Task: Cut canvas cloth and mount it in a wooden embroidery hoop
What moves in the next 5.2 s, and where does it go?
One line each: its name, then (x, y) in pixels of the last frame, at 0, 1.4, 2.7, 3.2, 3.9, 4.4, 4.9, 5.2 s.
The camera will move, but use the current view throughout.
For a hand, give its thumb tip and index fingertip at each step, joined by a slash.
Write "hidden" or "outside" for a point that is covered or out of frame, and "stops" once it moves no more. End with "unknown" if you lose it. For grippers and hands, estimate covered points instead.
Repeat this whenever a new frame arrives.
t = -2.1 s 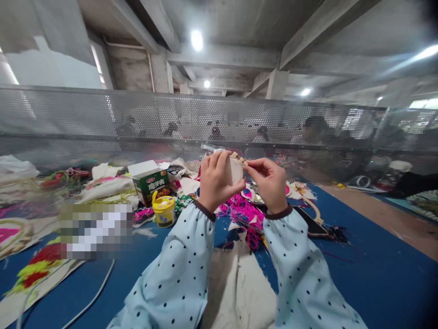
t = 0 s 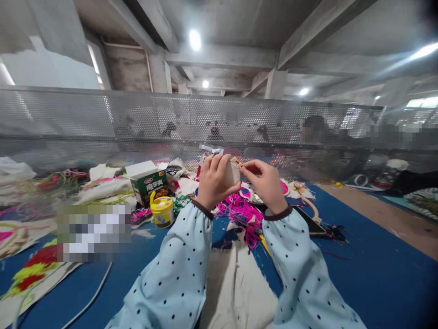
small wooden embroidery hoop with canvas: (227, 174) (227, 177) (225, 176) (224, 177) (223, 177) (219, 176) stops
left hand: (239, 181)/(232, 157) (237, 185)/(235, 164) (238, 184)/(232, 161) (237, 184)/(231, 163) (236, 184)/(228, 162) (234, 182)/(226, 161) stops
right hand: (242, 169)/(240, 170) (245, 174)/(245, 170) (241, 173)/(239, 173) (254, 177)/(241, 176) (254, 181)/(238, 173) (253, 181)/(237, 184) (253, 178)/(239, 169) (248, 181)/(233, 182)

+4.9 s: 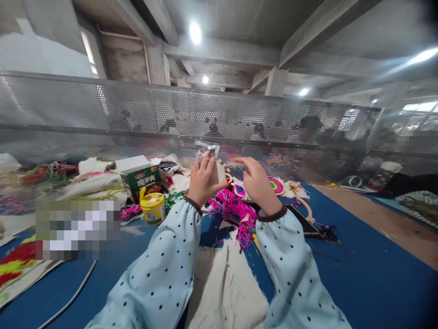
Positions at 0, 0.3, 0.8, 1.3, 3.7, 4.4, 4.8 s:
small wooden embroidery hoop with canvas: (213, 175) (210, 174) (215, 176) (216, 175) (192, 178) (196, 185) (201, 184)
left hand: (227, 181)/(220, 159) (226, 181)/(218, 159) (230, 183)/(223, 160) (231, 184)/(224, 161) (200, 174)/(198, 178) (207, 187)/(204, 194) (207, 185)/(204, 194)
right hand: (246, 176)/(232, 167) (241, 179)/(226, 180) (232, 174)/(233, 175) (236, 177)/(237, 176) (211, 187)/(212, 187) (210, 171)/(205, 169) (213, 189)/(213, 189)

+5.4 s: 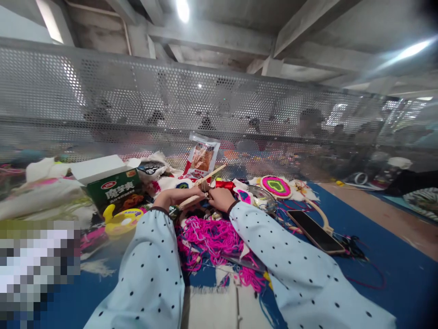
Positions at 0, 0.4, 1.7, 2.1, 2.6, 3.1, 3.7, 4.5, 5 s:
small wooden embroidery hoop with canvas: (197, 192) (200, 194) (261, 181) (260, 180) (264, 182) stops
thin metal hoop screw: hidden (232, 190) (293, 170) (290, 169) (285, 171) (281, 170) hidden hidden hidden
left hand: (204, 195)/(201, 205) (207, 197)/(201, 206) (283, 194)/(270, 155) (283, 194)/(269, 156) (285, 196)/(271, 156) (280, 194)/(271, 157) (281, 195)/(272, 152) stops
right hand: (211, 199)/(212, 198) (243, 198)/(240, 197) (309, 184)/(309, 181) (306, 181)/(304, 179) (292, 179)/(294, 181) (288, 177)/(286, 182) (291, 175)/(284, 188) (286, 178)/(283, 185) (288, 178)/(278, 189)

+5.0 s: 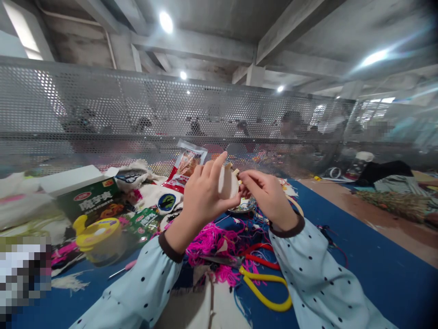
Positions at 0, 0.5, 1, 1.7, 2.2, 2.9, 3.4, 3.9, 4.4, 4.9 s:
right hand: (241, 176)/(238, 186) (244, 174)/(242, 191) (239, 178)/(244, 179) (241, 178)/(242, 182) (242, 180)/(240, 187) (240, 180)/(245, 185) (245, 175)/(246, 191) (242, 177)/(242, 191) (240, 177)/(240, 182) (243, 175)/(243, 185)

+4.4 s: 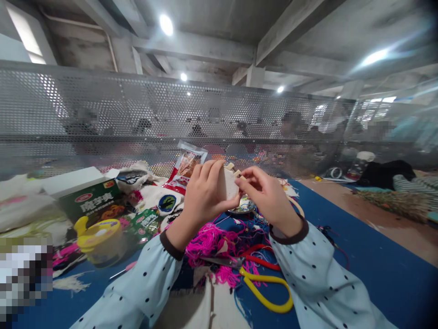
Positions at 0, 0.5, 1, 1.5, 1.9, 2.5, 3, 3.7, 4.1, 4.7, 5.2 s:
right hand: (240, 178)/(241, 183) (244, 176)/(244, 186) (244, 176)/(241, 185) (244, 176)/(242, 186) (236, 185)/(241, 187) (233, 189)/(238, 190) (234, 187)/(240, 187) (234, 190)/(242, 196) (239, 184)/(244, 189) (244, 177)/(243, 187) (239, 181)/(244, 186)

